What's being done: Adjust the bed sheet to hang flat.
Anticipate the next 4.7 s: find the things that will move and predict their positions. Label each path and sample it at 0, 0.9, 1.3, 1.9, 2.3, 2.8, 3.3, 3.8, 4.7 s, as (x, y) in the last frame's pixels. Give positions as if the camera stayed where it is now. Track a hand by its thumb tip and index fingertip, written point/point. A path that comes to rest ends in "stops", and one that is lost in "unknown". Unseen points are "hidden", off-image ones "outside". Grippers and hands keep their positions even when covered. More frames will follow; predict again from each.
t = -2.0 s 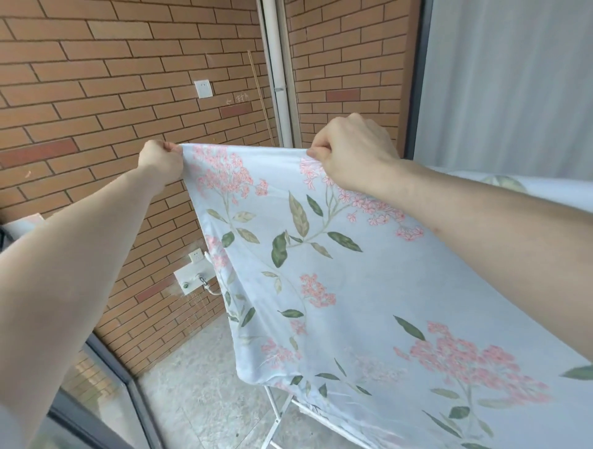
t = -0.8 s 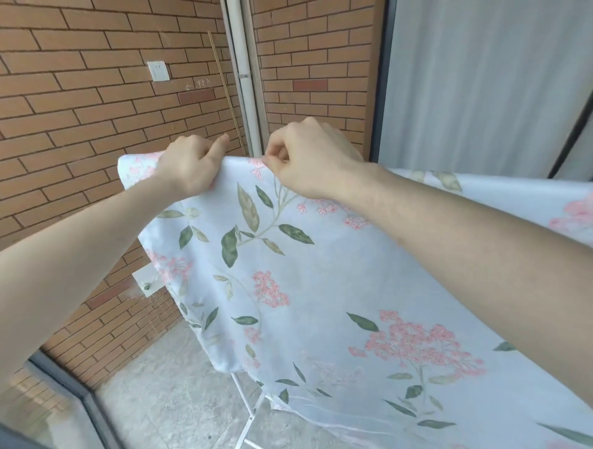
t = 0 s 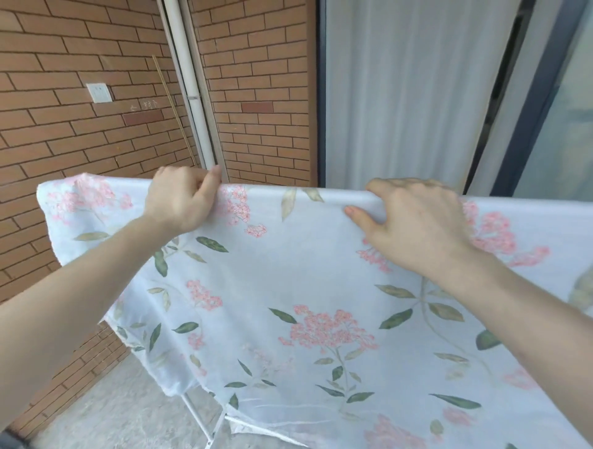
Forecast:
pale blue floral bed sheet: (357, 310) (455, 333) (450, 336) outside outside outside outside outside outside
left hand: (218, 167)/(199, 204) (306, 186)/(305, 204) (292, 182)/(287, 201) (549, 195)/(521, 221) outside outside outside outside outside
right hand: (350, 206)/(376, 206) (488, 236)/(495, 195) (519, 238)/(522, 191) outside outside outside outside outside outside

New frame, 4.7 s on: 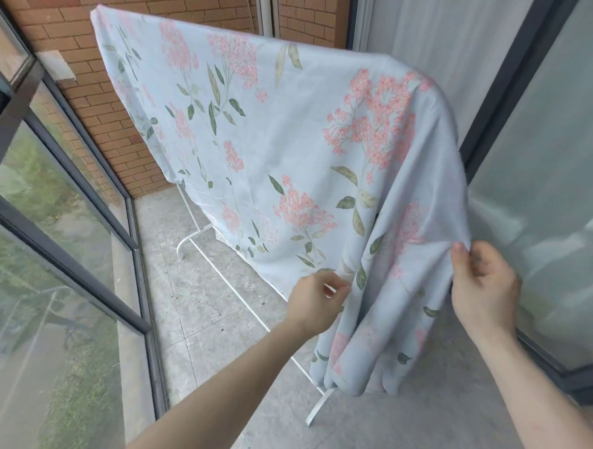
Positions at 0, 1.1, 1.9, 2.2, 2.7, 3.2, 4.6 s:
pale blue floral bed sheet: (292, 190) (403, 214) (449, 225) (453, 207) (456, 200) (506, 179) (413, 134)
left hand: (347, 287)/(347, 291) (421, 259)/(426, 253) (423, 261)/(435, 241) (502, 224)/(486, 235) (464, 251)/(479, 248) (502, 190)/(506, 186) (463, 198)/(449, 191)
right hand: (456, 246)/(458, 269) (473, 176)/(460, 171) (467, 191)/(472, 199) (479, 161)/(480, 157) (471, 186)/(465, 173) (465, 116)/(460, 69) (410, 68)/(374, 58)

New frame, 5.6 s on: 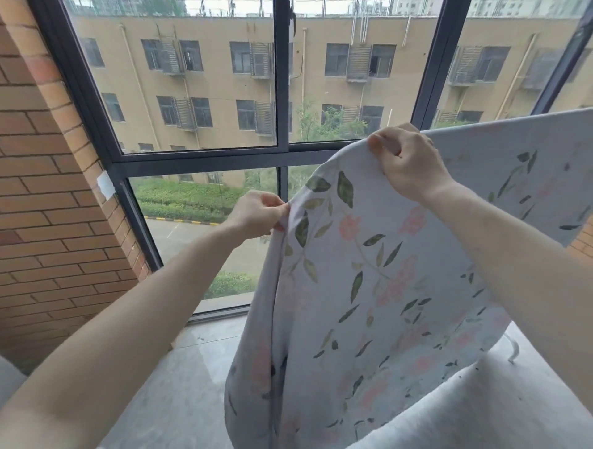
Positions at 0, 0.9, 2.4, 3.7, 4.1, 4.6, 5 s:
pale blue floral bed sheet: (398, 273) (396, 267) (394, 247) (394, 213) (394, 213) outside (577, 166)
left hand: (288, 206)/(289, 215) (308, 225)/(300, 224) (277, 190)/(268, 177) outside outside outside outside
right hand: (369, 136)/(368, 144) (344, 136)/(360, 142) (404, 224)/(405, 201) outside outside outside outside

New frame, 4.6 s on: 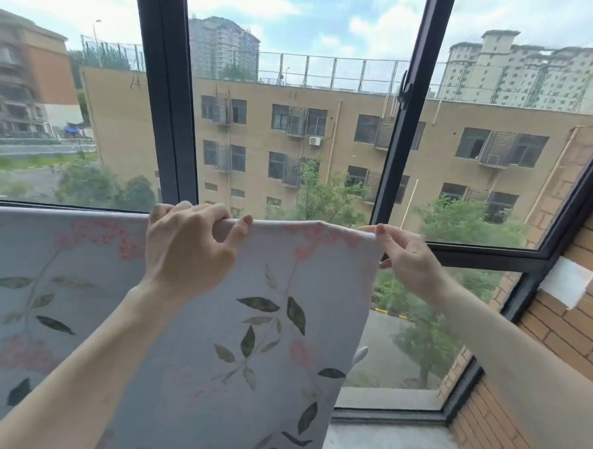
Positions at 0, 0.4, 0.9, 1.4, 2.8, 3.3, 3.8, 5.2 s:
pale blue floral bed sheet: (199, 329) (234, 333) (266, 335) (285, 365) (345, 434) (269, 375) stops
left hand: (245, 214)/(223, 243) (236, 206)/(224, 239) (360, 311)/(332, 276) (391, 357)/(359, 351) outside outside (459, 376)/(507, 431) outside
right hand: (374, 232)/(358, 250) (389, 234)/(362, 264) (382, 253)/(358, 279) (378, 265)/(362, 271) outside/(497, 437) (368, 370)/(363, 369) (415, 408)/(382, 412) outside

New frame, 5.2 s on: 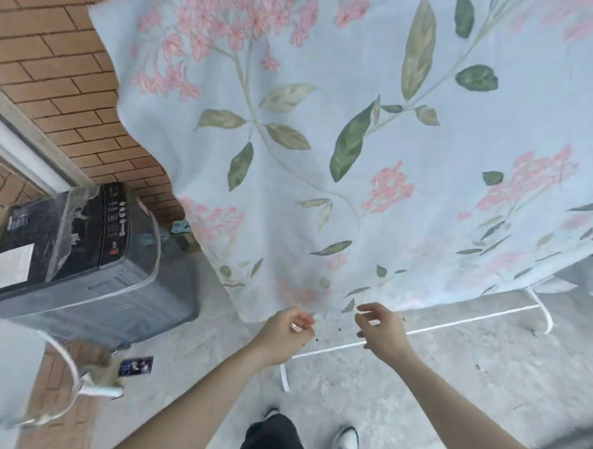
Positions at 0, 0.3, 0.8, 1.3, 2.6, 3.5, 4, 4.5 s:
pale blue floral bed sheet: (361, 157) (361, 157) (317, 191) (297, 215) (307, 258) (333, 211) stops
left hand: (312, 329)/(312, 326) (298, 330)/(286, 328) (277, 311)/(250, 319) (307, 299)/(301, 316) (304, 316)/(309, 324) (344, 339)/(338, 341) (437, 340)/(425, 337) (530, 305)/(511, 301)
right hand: (360, 317)/(358, 313) (357, 326)/(361, 326) (333, 302)/(343, 306) (346, 286)/(351, 292) (357, 305)/(361, 317) (390, 318)/(393, 313) (476, 319)/(462, 306) (555, 295)/(537, 283)

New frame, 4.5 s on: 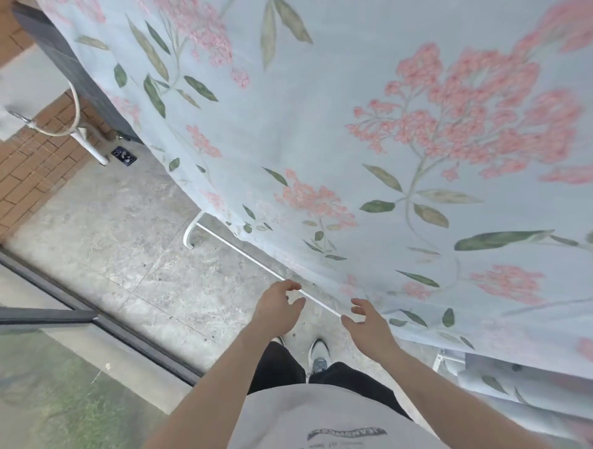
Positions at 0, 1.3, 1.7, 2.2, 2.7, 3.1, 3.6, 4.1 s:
pale blue floral bed sheet: (371, 167) (493, 206) (502, 217) (540, 223) (548, 227) (486, 238) (463, 235) (444, 235)
left hand: (300, 294)/(297, 283) (481, 352)/(469, 335) (493, 390)/(483, 371) (527, 368)/(525, 322) (484, 392)/(459, 366) (451, 358)/(417, 349) (435, 332)/(423, 326) (414, 351)/(410, 349)
right hand: (341, 314)/(349, 299) (515, 359)/(527, 357) (512, 365)/(511, 363) (559, 415)/(576, 400) (559, 414)/(570, 391) (490, 366)/(495, 354) (476, 361)/(478, 356) (450, 336)/(453, 342)

